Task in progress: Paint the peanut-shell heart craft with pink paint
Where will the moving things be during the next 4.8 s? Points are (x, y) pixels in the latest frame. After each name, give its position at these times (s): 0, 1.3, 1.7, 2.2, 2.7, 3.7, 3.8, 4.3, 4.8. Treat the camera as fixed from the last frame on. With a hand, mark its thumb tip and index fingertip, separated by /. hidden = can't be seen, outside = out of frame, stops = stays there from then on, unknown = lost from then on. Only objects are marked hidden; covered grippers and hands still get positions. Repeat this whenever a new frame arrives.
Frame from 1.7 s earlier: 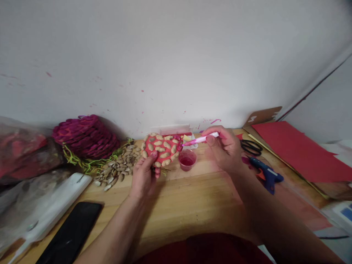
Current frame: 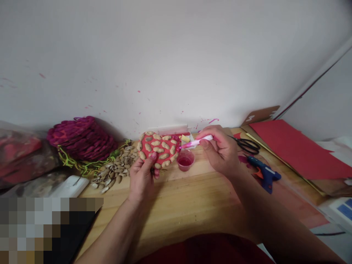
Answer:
white and pink brush: (195, 142) (199, 138) (198, 138) (199, 135) (198, 139) (199, 137) stops
right hand: (201, 139)/(198, 141) (206, 133)/(202, 135) (205, 134)/(201, 136) (207, 131)/(204, 132) stops

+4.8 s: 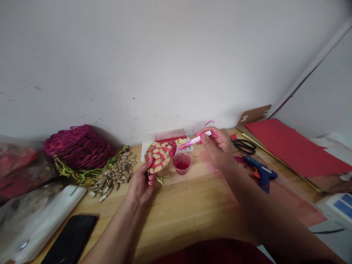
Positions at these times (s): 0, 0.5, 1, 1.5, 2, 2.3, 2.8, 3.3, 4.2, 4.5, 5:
red heart craft with peanut shells: (160, 156) (161, 156) (160, 155) (159, 156) (158, 156) (158, 155) (156, 154) (149, 150) (154, 151) (158, 153) (159, 154)
white and pink brush: (194, 140) (195, 137) (194, 140) (195, 139) (193, 140) (194, 140) (190, 143) (186, 155) (195, 142) (189, 143) (188, 145)
left hand: (154, 159)/(151, 162) (154, 160)/(152, 164) (155, 158)/(152, 164) (155, 157)/(150, 165) (156, 158)/(151, 168) (156, 158)/(151, 168) (156, 160)/(152, 166) (152, 155)/(150, 162) (155, 158)/(154, 167) (160, 161)/(156, 170) (163, 163)/(158, 174)
right hand: (200, 134)/(197, 138) (202, 131)/(200, 136) (201, 133)/(199, 137) (201, 133)/(197, 136) (200, 135)/(197, 137) (200, 134)/(198, 137) (197, 138)/(193, 139) (184, 151)/(186, 154) (198, 136)/(197, 139) (194, 141)/(190, 140) (191, 144)/(188, 144)

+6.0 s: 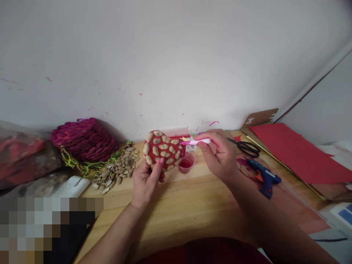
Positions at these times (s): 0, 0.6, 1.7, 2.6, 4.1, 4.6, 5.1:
red heart craft with peanut shells: (163, 151) (162, 151) (161, 153) (161, 153) (156, 148) (164, 153) (165, 153)
white and pink brush: (195, 142) (194, 144) (193, 147) (194, 145) (189, 155) (200, 139) (200, 139)
left hand: (164, 160)/(160, 170) (163, 159)/(160, 171) (160, 157)/(156, 167) (160, 156)/(154, 166) (157, 154)/(154, 162) (160, 156)/(155, 166) (160, 156)/(156, 166)
right hand: (199, 142)/(196, 141) (197, 144)/(194, 143) (196, 146)/(193, 146) (199, 144)/(195, 144) (187, 152)/(190, 155) (205, 132)/(203, 136) (205, 133)/(203, 137)

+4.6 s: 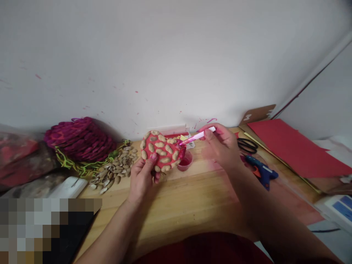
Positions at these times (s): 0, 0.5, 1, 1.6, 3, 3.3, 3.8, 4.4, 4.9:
white and pink brush: (197, 136) (198, 137) (197, 138) (197, 140) (187, 151) (187, 152) (189, 150) (192, 146) (196, 143)
right hand: (203, 129)/(201, 133) (203, 130)/(201, 134) (202, 131)/(199, 134) (201, 135)/(198, 138) (188, 153)/(185, 153) (187, 153)/(184, 153) (190, 150)/(188, 152) (195, 145)/(192, 145) (201, 139)/(197, 140)

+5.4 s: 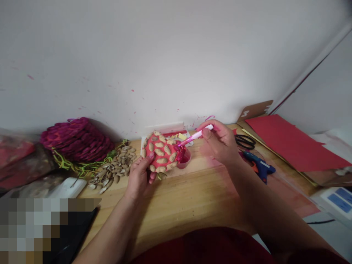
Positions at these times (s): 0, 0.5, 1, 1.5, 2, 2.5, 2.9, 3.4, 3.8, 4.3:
red heart craft with peanut shells: (161, 152) (160, 151) (160, 151) (160, 152) (159, 151) (159, 151) (158, 151) (158, 150) (152, 146) (154, 145)
white and pink brush: (196, 135) (196, 136) (196, 135) (195, 137) (193, 140) (193, 139) (193, 140) (191, 141) (183, 154) (191, 142)
right hand: (202, 129)/(200, 134) (202, 130)/(199, 134) (202, 130)/(199, 133) (201, 132)/(197, 134) (198, 135)/(194, 137) (198, 135)/(195, 138) (198, 135)/(195, 137) (196, 136)/(194, 139) (180, 151)/(185, 155) (192, 136)/(192, 140)

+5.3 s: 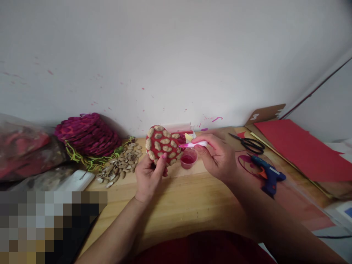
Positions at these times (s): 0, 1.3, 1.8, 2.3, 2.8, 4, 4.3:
white and pink brush: (193, 145) (191, 148) (189, 150) (190, 152) (189, 152) (187, 155) (187, 156)
right hand: (196, 145)/(192, 145) (193, 148)/(190, 148) (192, 150)/(188, 151) (191, 152)/(188, 153) (190, 153)/(186, 154) (187, 156)/(185, 156) (187, 156)/(184, 156)

